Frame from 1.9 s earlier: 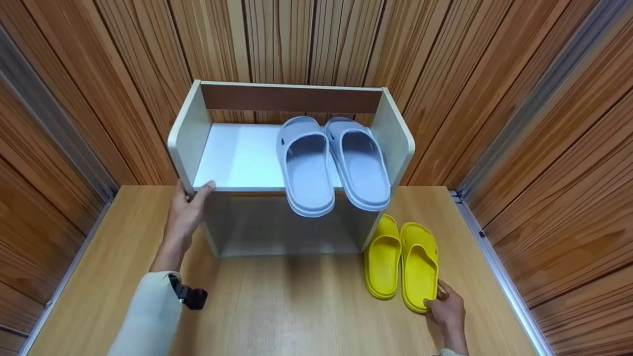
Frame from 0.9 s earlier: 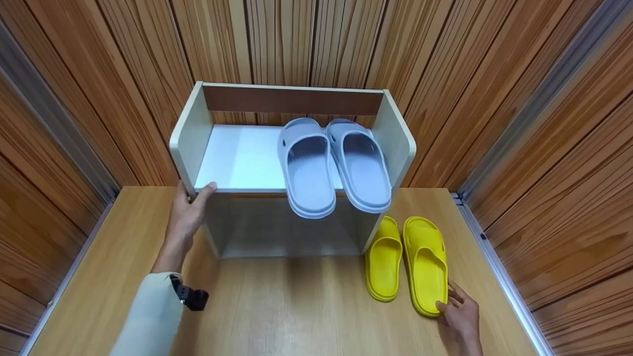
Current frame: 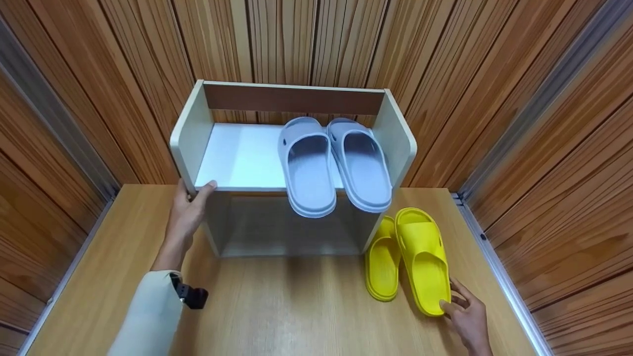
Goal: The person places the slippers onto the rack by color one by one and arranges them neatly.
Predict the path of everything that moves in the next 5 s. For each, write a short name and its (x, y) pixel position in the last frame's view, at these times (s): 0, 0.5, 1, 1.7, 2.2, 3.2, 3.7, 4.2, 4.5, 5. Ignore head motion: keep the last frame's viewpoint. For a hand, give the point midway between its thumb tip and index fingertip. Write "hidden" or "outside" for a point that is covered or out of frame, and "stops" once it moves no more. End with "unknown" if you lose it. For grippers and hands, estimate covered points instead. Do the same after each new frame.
yellow slipper: (423, 260) (418, 261) (408, 262) (387, 260) (366, 258) (334, 255) (318, 251) (305, 243) (302, 240) (293, 235)
right hand: (451, 290) (449, 290) (441, 289) (421, 283) (400, 280) (366, 274) (347, 270) (332, 264) (328, 260) (313, 253)

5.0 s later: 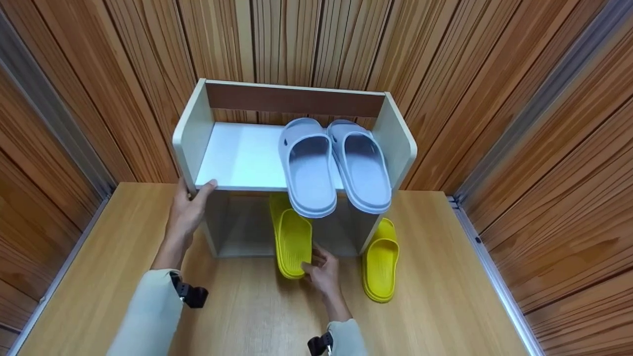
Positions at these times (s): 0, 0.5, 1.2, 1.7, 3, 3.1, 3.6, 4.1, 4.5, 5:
right hand: (311, 254) (304, 252) (301, 257) (302, 256) (306, 258) (309, 256) (323, 244) (345, 242) (366, 244) (383, 245)

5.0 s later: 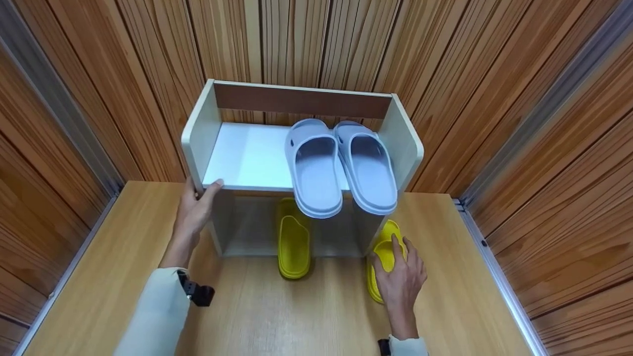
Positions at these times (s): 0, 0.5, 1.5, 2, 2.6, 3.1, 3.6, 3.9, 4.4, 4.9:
yellow slipper: (385, 255) (385, 255) (385, 255) (385, 255) (389, 261) (389, 261) (391, 259) (397, 257) (411, 252) (411, 249)
right hand: (389, 246) (397, 261) (398, 275) (400, 282) (402, 288) (405, 287) (409, 290) (417, 291) (431, 291) (433, 291)

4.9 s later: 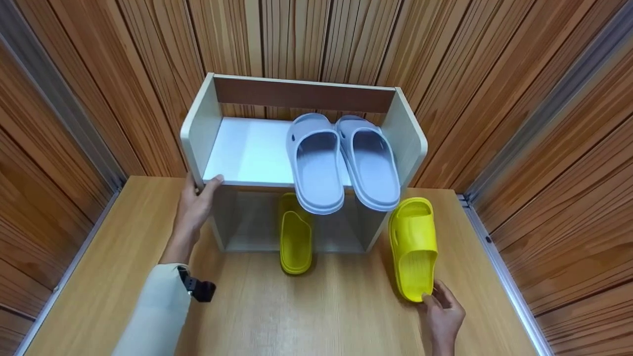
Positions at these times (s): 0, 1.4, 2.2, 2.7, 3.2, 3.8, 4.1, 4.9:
yellow slipper: (413, 248) (393, 250) (365, 248) (339, 252) (324, 249) (305, 241) (295, 239) (282, 233)
right hand: (436, 287) (426, 285) (401, 279) (377, 277) (362, 275) (342, 269) (331, 267) (309, 259)

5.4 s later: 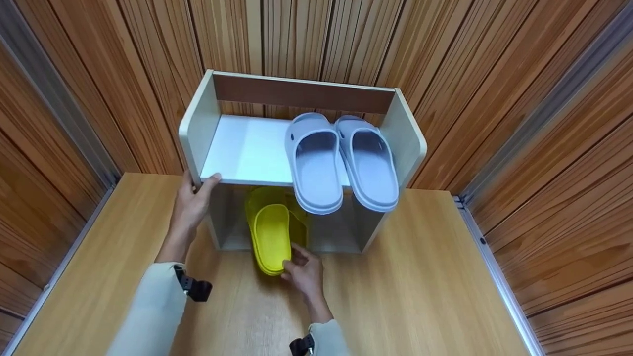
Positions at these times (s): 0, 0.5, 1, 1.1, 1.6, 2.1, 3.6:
yellow slipper: (269, 229) (260, 229) (251, 234) (248, 235) stops
right hand: (291, 254) (281, 254) (270, 259) (267, 259) (263, 261) (260, 261) (273, 256)

